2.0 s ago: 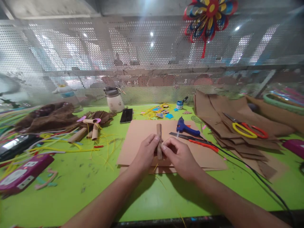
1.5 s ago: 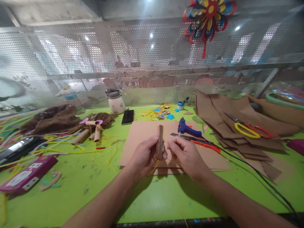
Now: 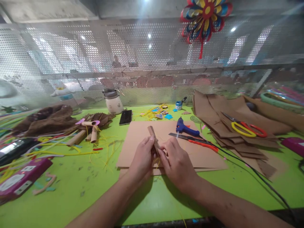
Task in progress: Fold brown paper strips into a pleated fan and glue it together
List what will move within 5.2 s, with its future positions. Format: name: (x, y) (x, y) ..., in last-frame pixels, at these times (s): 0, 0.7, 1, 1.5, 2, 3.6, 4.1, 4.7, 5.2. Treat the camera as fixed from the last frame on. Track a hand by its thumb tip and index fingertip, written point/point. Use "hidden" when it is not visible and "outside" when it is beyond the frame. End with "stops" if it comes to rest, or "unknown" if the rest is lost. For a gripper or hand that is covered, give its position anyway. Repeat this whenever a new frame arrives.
pleated brown paper strip: (155, 141) (157, 141) (160, 143) (159, 142) (162, 146) (161, 143) (162, 143) (159, 143) (162, 148)
thin yellow string: (157, 165) (157, 175) (159, 175) (157, 176) (159, 173) (157, 174) (157, 172) (158, 172) (158, 176)
left hand: (157, 137)/(157, 143) (159, 137)/(157, 144) (162, 138)/(160, 147) (160, 138)/(160, 143) (166, 142)/(165, 146) (164, 141)/(168, 145) (165, 142)/(164, 145) (162, 140)/(163, 144) (165, 146)/(165, 147)
right hand: (162, 151)/(160, 153) (162, 148)/(164, 152) (164, 149)/(165, 156) (166, 143)/(169, 150) (163, 148)/(167, 154) (164, 145)/(167, 150) (162, 146)/(166, 150) (166, 142)/(168, 146) (171, 140)/(166, 138)

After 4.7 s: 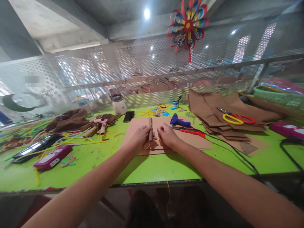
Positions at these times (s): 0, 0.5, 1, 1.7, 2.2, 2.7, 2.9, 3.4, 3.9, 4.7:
pleated brown paper strip: (151, 129) (153, 133) (152, 134) (154, 131) (155, 132) (155, 133) (154, 133) (150, 130) (150, 129) (139, 123)
thin yellow string: (150, 152) (150, 155) (150, 158) (149, 151) (149, 152) (148, 154) (147, 154) (145, 151) (145, 149) (139, 146)
left hand: (153, 127)/(153, 130) (154, 130)/(155, 132) (154, 131)/(154, 132) (156, 133)/(154, 132) (158, 134)/(157, 133) (155, 135)/(158, 134) (154, 133)/(157, 133) (150, 131)/(152, 131) (149, 130)/(152, 128) (137, 125)/(140, 121)
right hand: (157, 130)/(159, 132) (161, 127)/(157, 126) (158, 127)/(157, 123) (156, 125)/(159, 123) (156, 126)/(160, 128) (156, 125)/(162, 127) (157, 124)/(162, 126) (159, 162)/(158, 166) (148, 191)/(157, 192) (152, 134)/(147, 128)

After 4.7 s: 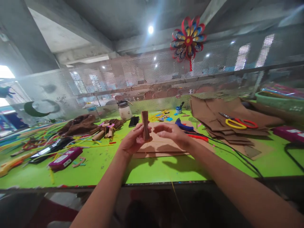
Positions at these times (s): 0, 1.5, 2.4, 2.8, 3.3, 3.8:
pleated brown paper strip: (146, 126) (147, 130) (155, 132) (158, 124) (157, 125) (157, 126)
thin yellow string: (146, 147) (154, 160) (140, 154) (142, 154) (118, 161) (107, 170)
left hand: (144, 128)/(146, 124) (145, 130)/(151, 127) (147, 127)/(154, 134) (143, 124)/(149, 123) (117, 129)/(118, 131) (123, 126)/(124, 126)
right hand: (158, 136)/(153, 130) (149, 150)/(152, 155) (161, 136)/(158, 137) (162, 130)/(159, 129) (161, 131)/(160, 133) (158, 130)/(159, 134)

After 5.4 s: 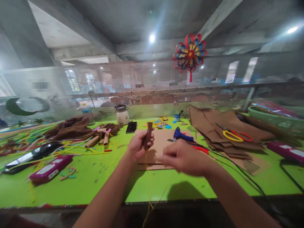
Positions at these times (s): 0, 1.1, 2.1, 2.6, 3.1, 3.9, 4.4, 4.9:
pleated brown paper strip: (148, 136) (154, 142) (151, 147) stops
blue hot glue gun: (181, 136) (183, 126) (172, 134) stops
left hand: (148, 131)/(153, 130) (155, 137)/(158, 138) (153, 139)/(155, 140) stops
right hand: (160, 158)/(171, 168) (182, 129)/(183, 128) (170, 135)/(174, 143) stops

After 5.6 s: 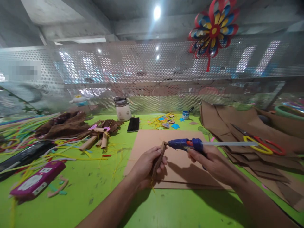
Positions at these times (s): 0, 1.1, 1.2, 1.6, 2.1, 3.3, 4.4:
pleated brown paper strip: (159, 160) (160, 160) (160, 160) (159, 159) (160, 159) (159, 156) (169, 163)
blue hot glue gun: (188, 145) (188, 146) (187, 148) (190, 145) (190, 142) (194, 137) (201, 144)
left hand: (163, 150)/(165, 151) (162, 151)/(165, 152) (163, 151)/(165, 153) (162, 151)/(164, 152) (163, 151)/(166, 151) (164, 149)/(164, 149) (175, 157)/(177, 157)
right hand: (189, 151)/(194, 161) (189, 151)/(194, 162) (188, 154)/(194, 163) (191, 151)/(194, 161) (192, 148)/(195, 158) (191, 140)/(190, 135) (177, 149)/(173, 141)

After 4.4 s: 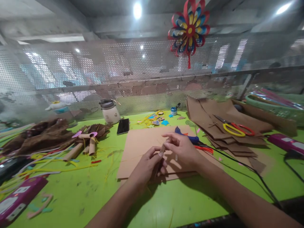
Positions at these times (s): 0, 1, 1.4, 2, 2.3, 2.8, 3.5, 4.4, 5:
pleated brown paper strip: (159, 159) (160, 159) (159, 161) (155, 164) (155, 164) (157, 163) (158, 159) (152, 155) (144, 148)
thin yellow string: hidden hidden hidden (151, 191) (150, 191) (152, 194) (150, 188) (149, 186) (144, 179)
left hand: (164, 152)/(166, 152) (163, 152)/(165, 155) (163, 153)/(166, 155) (159, 152)/(164, 156) (160, 155)/(164, 156) (160, 154)/(165, 152) (161, 155)/(166, 147) (151, 143)/(160, 148) (142, 137)/(153, 141)
right hand: (166, 144)/(162, 137) (170, 137)/(166, 138) (162, 150)/(160, 139) (163, 148)/(159, 142) (163, 148)/(160, 142) (161, 151)/(160, 138) (164, 145)/(162, 138) (179, 133)/(176, 130) (170, 150)/(173, 152)

